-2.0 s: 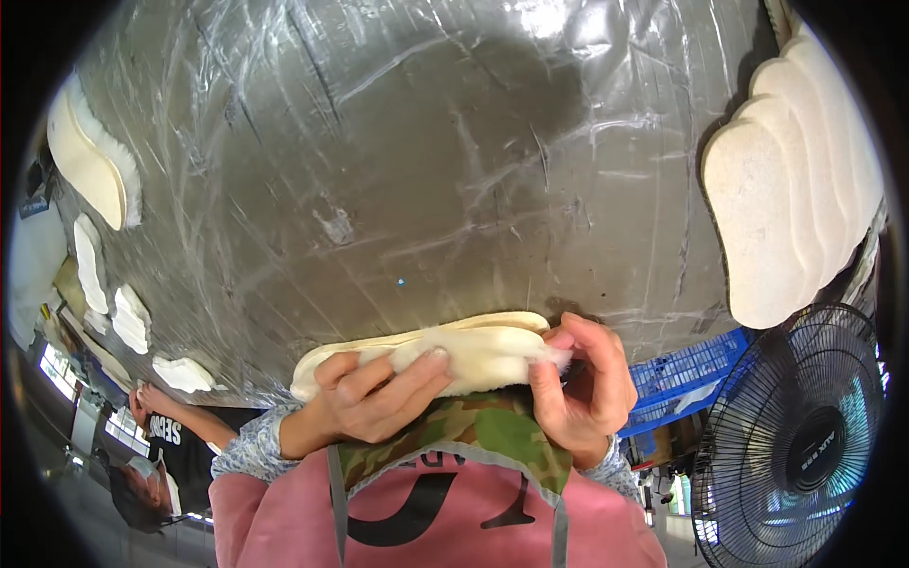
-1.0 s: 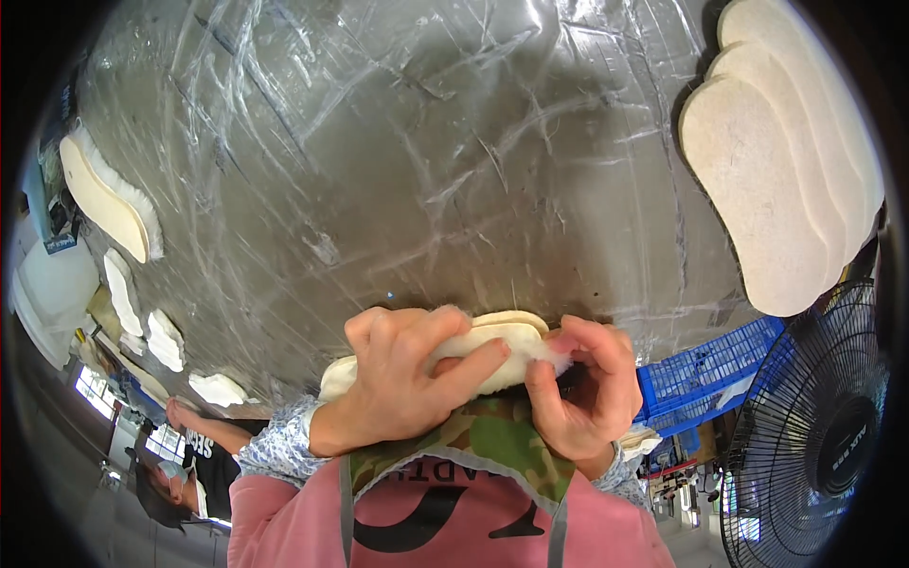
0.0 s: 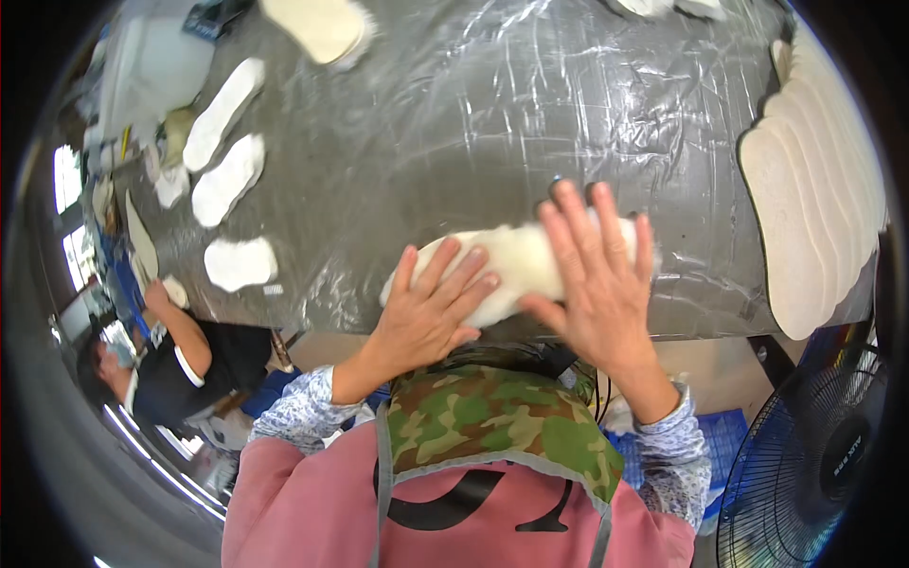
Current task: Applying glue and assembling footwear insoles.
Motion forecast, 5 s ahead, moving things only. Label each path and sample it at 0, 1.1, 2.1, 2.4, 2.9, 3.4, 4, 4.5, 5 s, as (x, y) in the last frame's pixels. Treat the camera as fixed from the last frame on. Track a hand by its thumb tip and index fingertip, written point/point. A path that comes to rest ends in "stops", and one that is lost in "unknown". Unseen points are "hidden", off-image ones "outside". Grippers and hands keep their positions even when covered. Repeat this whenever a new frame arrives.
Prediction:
fleece-lined beige insole: (518, 267) (363, 349) (321, 302) (325, 267) (334, 284) (334, 247) (315, 5) (288, 9) (288, 9)
white fleece insole lining: (642, 6) (642, 6) (642, 6) (642, 6) (642, 6) (642, 6) outside (471, 31) (480, 224)
left hand: (479, 332)/(488, 275) (316, 340)/(304, 327) (225, 276)/(224, 237) (256, 244)/(261, 211) (230, 261)/(234, 225) (272, 223)/(268, 184) (268, 2)/outside outside (362, 237)/(358, 186)
right hand: (533, 294)/(554, 210) (491, 335)/(455, 331) (446, 378)/(481, 258) (386, 376)/(389, 339) (447, 343)/(441, 299) (395, 275)/(374, 226) outside (551, 108)/(561, 17) (670, 263)/(719, 221)

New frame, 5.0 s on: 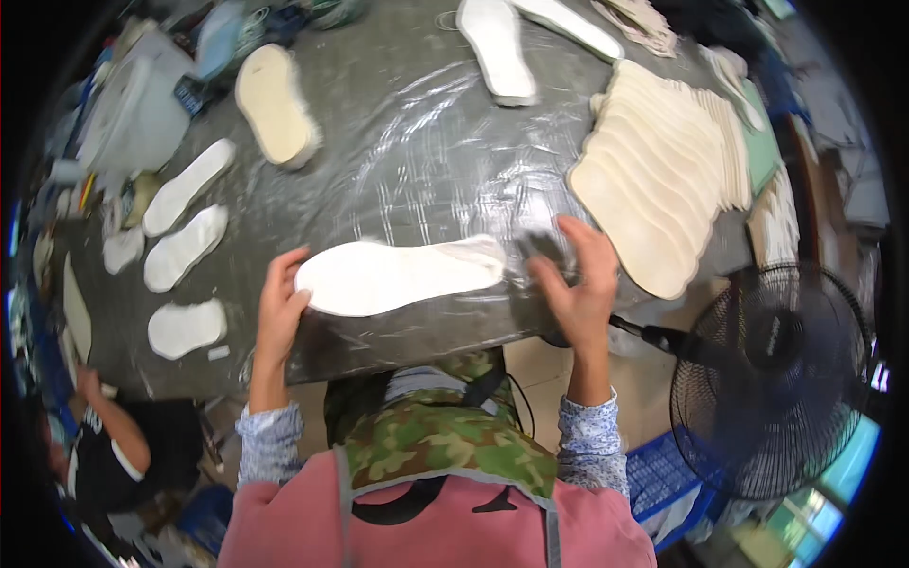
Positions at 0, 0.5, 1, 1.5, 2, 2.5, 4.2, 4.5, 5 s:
flat beige insole marked 4: (625, 231) (625, 231) (633, 230) (613, 210) (437, 212) (396, 354) (394, 287) (388, 282) (378, 283)
left hand: (308, 291)/(305, 251) (284, 315)/(274, 292) (588, 327)/(625, 307) (674, 251)/(677, 238) (313, 249)/(289, 144) (291, 359)/(288, 343) (310, 305)/(303, 275) stops
right hand: (540, 269)/(563, 225) (679, 289)/(698, 282) (678, 288)/(690, 282) (684, 268)/(684, 256) (580, 347)/(602, 229) (484, 363)/(483, 332) (523, 270)/(534, 251) stops

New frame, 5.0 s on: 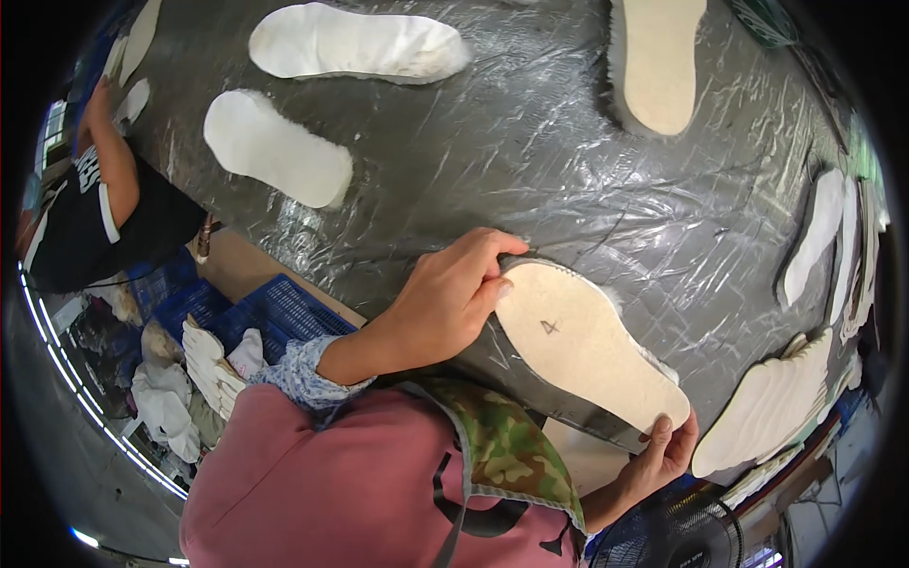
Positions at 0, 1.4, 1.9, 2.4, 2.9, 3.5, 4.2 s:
left hand: (501, 283)/(521, 249) (590, 323)/(617, 308) (591, 342)/(625, 319) (582, 391)/(629, 370) (583, 393)/(620, 392) (585, 390)/(617, 384) (574, 383)/(615, 377)
right hand: (668, 416)/(683, 403) (654, 406)/(669, 392) (647, 407)/(661, 397) (641, 410)/(659, 401) (660, 399)/(677, 379) (652, 390)/(662, 383) (655, 391)/(663, 384)

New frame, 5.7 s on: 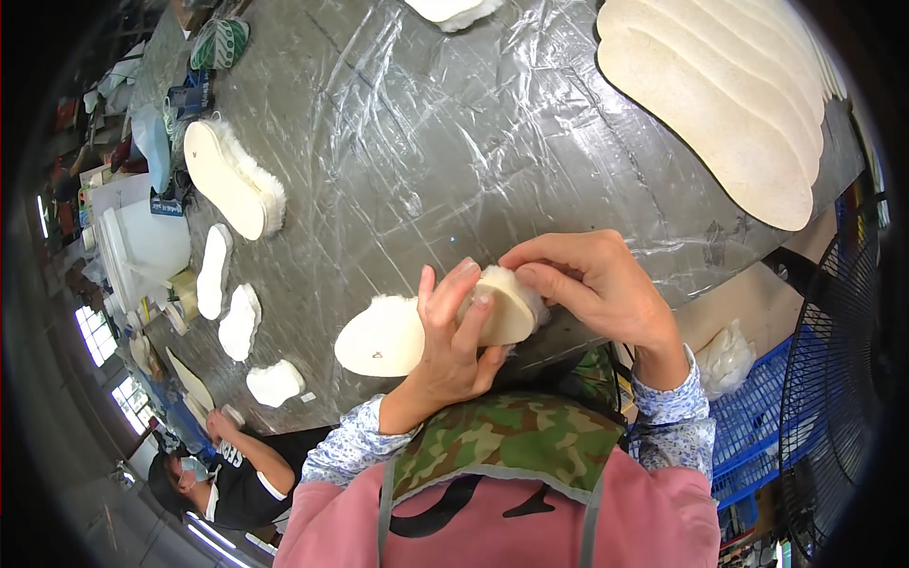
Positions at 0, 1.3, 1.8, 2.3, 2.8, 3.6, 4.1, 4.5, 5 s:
white fleece insole lining: (497, 275) (490, 274) (487, 262) (489, 259) (490, 254) (497, 252) (377, 301) (386, 311) (399, 324)
flat beige insole marked 4: (433, 329) (426, 331) (423, 326) (416, 326) (414, 328) (416, 326) (415, 332) (390, 334) (361, 344)
left hand: (502, 335)/(483, 290) (497, 337)/(487, 294) (496, 330)/(493, 293) (486, 310)/(498, 268) (476, 314)/(490, 270) (498, 334)/(500, 277) (409, 371)/(366, 328) (380, 372)/(357, 328) (330, 374)/(322, 358)
right hand: (529, 275)/(519, 259) (518, 294)/(507, 264) (520, 274)/(518, 264) (513, 278)/(514, 274) (517, 261)/(523, 261) (533, 259)/(513, 245) (475, 310)/(439, 274) (445, 336)/(394, 284) (443, 357)/(440, 319)

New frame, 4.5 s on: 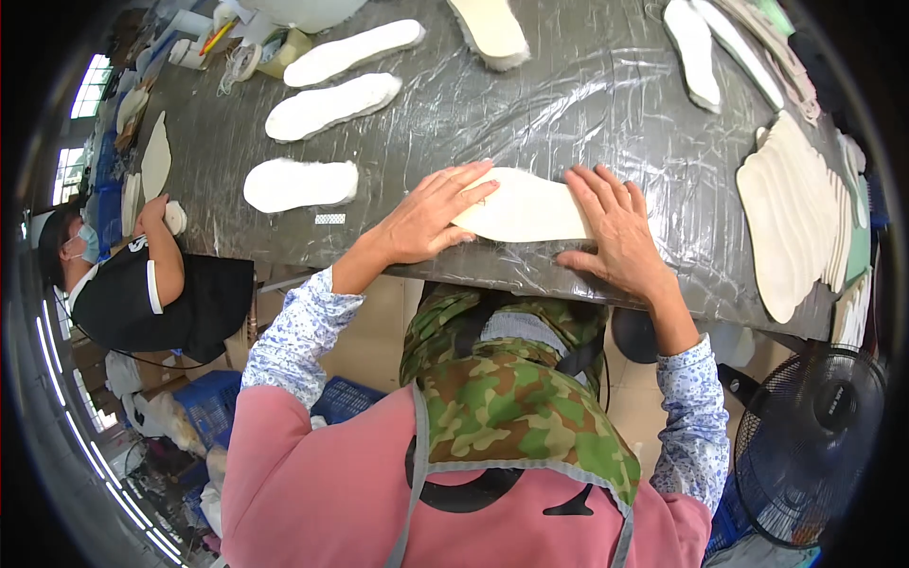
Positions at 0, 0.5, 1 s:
white fleece insole lining: (526, 193) (533, 213) (551, 264)
flat beige insole marked 4: (525, 207) (536, 184) (563, 234)
left hand: (474, 235)/(493, 184) (448, 195)/(471, 171) (487, 226)/(518, 197)
right hand: (567, 240)/(576, 174) (604, 236)/(604, 215) (589, 278)/(593, 263)

